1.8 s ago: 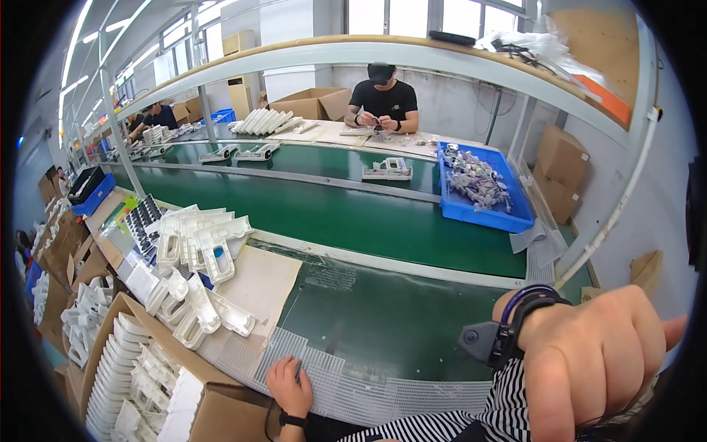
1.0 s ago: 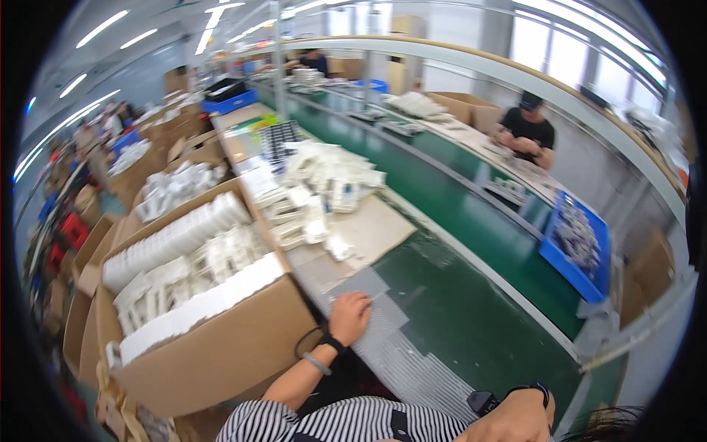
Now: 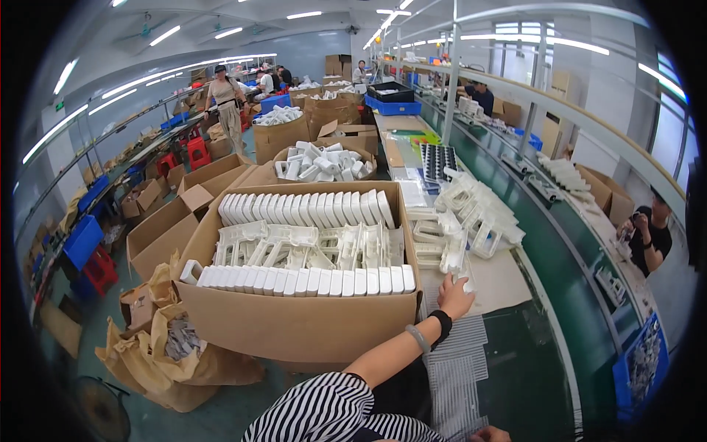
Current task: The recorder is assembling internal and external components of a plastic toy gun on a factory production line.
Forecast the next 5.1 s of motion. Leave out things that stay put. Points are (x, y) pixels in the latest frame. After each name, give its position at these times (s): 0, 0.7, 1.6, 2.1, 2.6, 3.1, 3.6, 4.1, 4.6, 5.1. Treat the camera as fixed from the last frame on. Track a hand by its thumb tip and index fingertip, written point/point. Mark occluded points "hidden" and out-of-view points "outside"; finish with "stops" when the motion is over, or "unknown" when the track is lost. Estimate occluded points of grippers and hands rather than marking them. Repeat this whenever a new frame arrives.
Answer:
white plastic toy gun shell half: (464, 278) (461, 265) (511, 361) (514, 396) (515, 425) (510, 438) outside outside outside outside
white plastic toy gun shell half: (446, 252) (446, 252) (446, 252) (462, 288) (497, 326) (479, 318) (495, 343) (523, 387) (525, 404) (525, 404)
left hand: (472, 296)/(467, 281) (467, 269)/(468, 262) (499, 418)/(509, 413) (484, 336)/(491, 321) (497, 386)/(518, 367) (482, 380)/(500, 354) (463, 373)/(474, 359) (484, 390)/(498, 375) (461, 436)/(479, 426) outside
right hand: (476, 435)/(480, 437) (477, 432)/(478, 435) (509, 405)/(506, 397) outside outside/(522, 435) outside outside outside outside outside

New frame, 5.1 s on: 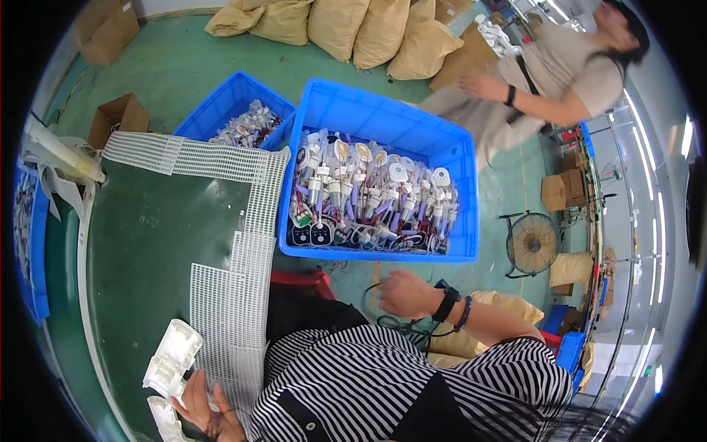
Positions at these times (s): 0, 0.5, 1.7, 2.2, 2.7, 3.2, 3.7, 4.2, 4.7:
white plastic toy gun shell half: (175, 362) (174, 362) (179, 388) stops
wired motor assembly with circuit board, battery and nozzle: hidden (311, 219) (341, 136) outside outside outside outside (248, 354) (160, 365)
left hand: (214, 390)/(198, 383) (222, 391)/(209, 381) (256, 424)/(239, 414) outside outside unknown
right hand: (385, 297)/(381, 290) (321, 231)/(308, 228) (334, 61)/(315, 70) outside outside/(206, 441) outside outside (256, 341)/(191, 306) (171, 364)/(139, 359)

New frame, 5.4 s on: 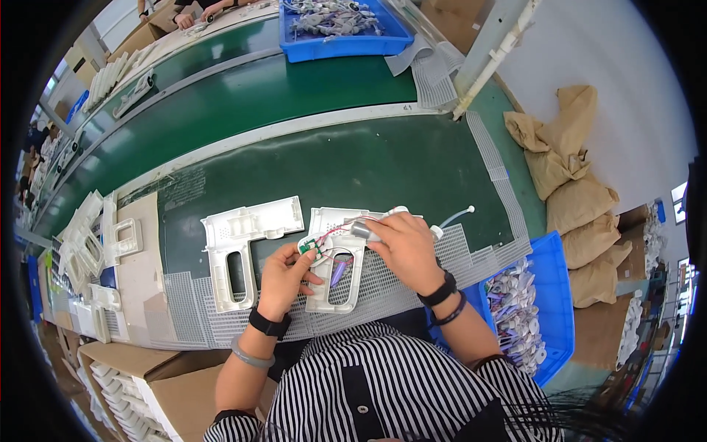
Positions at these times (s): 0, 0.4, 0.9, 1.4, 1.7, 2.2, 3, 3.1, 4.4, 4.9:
white plastic toy gun shell half: (347, 241) (347, 241) (347, 241) (351, 251) (351, 252) (348, 251) (332, 244) (330, 242) (342, 256) (339, 257)
wired motor assembly with circuit board, battery and nozzle: (361, 231) (348, 227) (353, 237) (348, 240) (349, 240) (349, 239) (343, 236) (344, 235) (333, 236) (331, 236)
left hand: (315, 252)/(317, 252) (317, 255)/(314, 254) (311, 262)/(299, 255) (309, 246)/(300, 219) (308, 246)/(302, 218) (312, 246)/(305, 219) (336, 282)/(331, 275) (340, 280)/(335, 273) (338, 290)/(330, 270) (335, 286)/(331, 266)
right hand: (373, 246)/(370, 224) (363, 237)/(356, 221) (365, 247)/(359, 230) (362, 250)/(358, 233) (363, 250)/(358, 233) (363, 250)/(358, 232) (354, 247)/(350, 229) (360, 245)/(354, 228) (343, 252)/(337, 247) (341, 252)/(340, 248)

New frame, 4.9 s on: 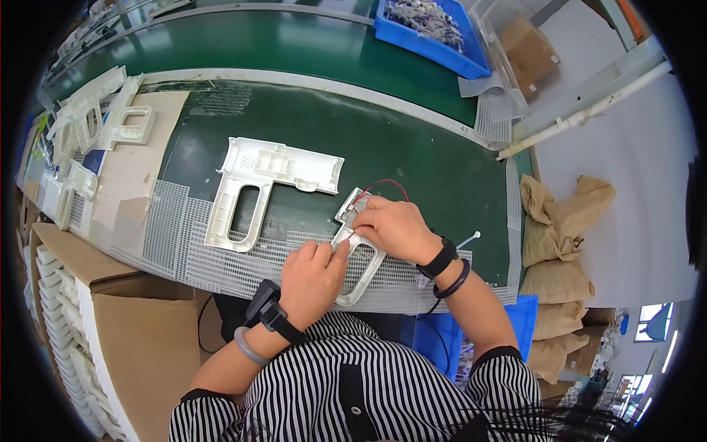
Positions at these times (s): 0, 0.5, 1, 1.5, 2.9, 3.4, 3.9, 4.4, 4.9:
white plastic toy gun shell half: (359, 235) (362, 242) (360, 240) (364, 237) (390, 237) (422, 240) stops
wired motor assembly with circuit board, battery and nozzle: (358, 212) (361, 212) (360, 206) (371, 204) (414, 245) (399, 225) (392, 226) (396, 227) (417, 270)
left hand: (342, 263)/(348, 242) (335, 267)/(344, 238) (333, 264)/(341, 241) (330, 261)/(340, 239) (407, 239)/(420, 229) (397, 288)/(409, 279) (403, 306)/(414, 295) (401, 304)/(420, 298) (420, 267)/(428, 264)
right hand: (359, 232)/(359, 228) (358, 231)/(355, 229) (357, 228)/(356, 228) (358, 226)/(356, 223) (431, 279)/(440, 280) (409, 314)/(421, 277) (398, 311)/(428, 278) (401, 308)/(433, 276) (402, 302)/(430, 275)

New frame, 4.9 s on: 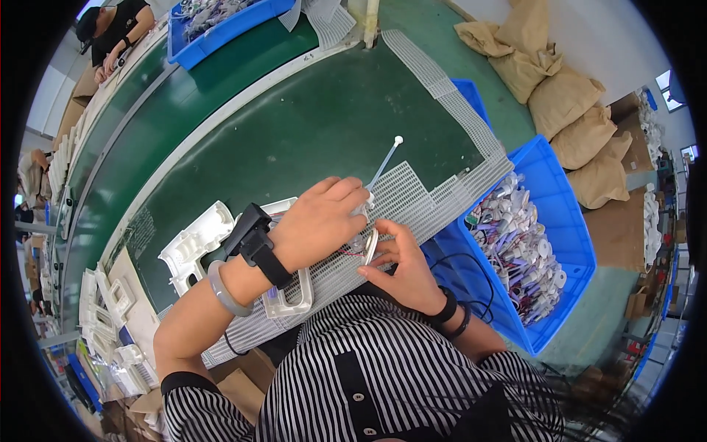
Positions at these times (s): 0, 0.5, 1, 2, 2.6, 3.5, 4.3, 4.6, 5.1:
white plastic toy gun shell half: (293, 243) (293, 243) (293, 243) (281, 224) (282, 224) (279, 221) (285, 231) stops
wired motor assembly with circuit board, battery and nozzle: (351, 232) (356, 224) (348, 207) (292, 219) (293, 218) (292, 223) (304, 215) (302, 215) (295, 217)
left hand: (348, 229)/(357, 220) (347, 229)/(344, 226) (346, 207)/(347, 197) (354, 205)/(352, 200) (354, 209)/(350, 204) (353, 211)/(355, 203) (291, 243)/(285, 207) (279, 232)/(283, 214) (279, 200)/(277, 198)
right hand: (361, 271)/(375, 223) (373, 258)/(376, 204) (370, 227)/(366, 179) (373, 216)/(365, 177) (373, 226)/(367, 179) (374, 226)/(368, 185) (354, 217)/(356, 212) stops

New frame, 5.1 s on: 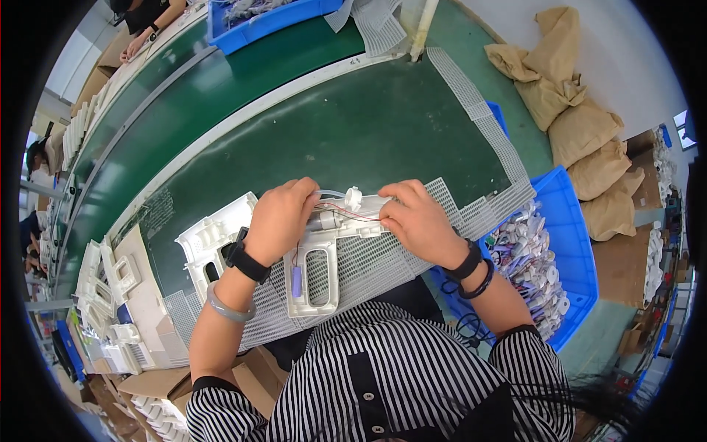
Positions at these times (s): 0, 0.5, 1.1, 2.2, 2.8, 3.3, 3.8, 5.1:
white plastic toy gun shell half: (323, 229) (325, 226) (325, 230) (322, 231) (325, 221) (321, 232) (319, 231) (311, 242)
wired motor assembly with circuit board, battery and nozzle: (325, 218) (326, 219) (328, 219) (349, 221) (321, 219) stops
left hand: (315, 199)/(312, 196) (308, 205)/(311, 192) (302, 232)/(317, 202) (342, 228)/(361, 208) (370, 248)/(370, 234) (305, 224)/(300, 190) (307, 234)/(296, 200) (276, 277)/(266, 256)
right hand: (384, 222)/(388, 218) (385, 222)/(386, 217) (383, 221)/(387, 219) (385, 249)/(377, 232) (384, 246)/(376, 232) (384, 248)/(376, 233) (388, 246)/(379, 233) (397, 227)/(389, 204)

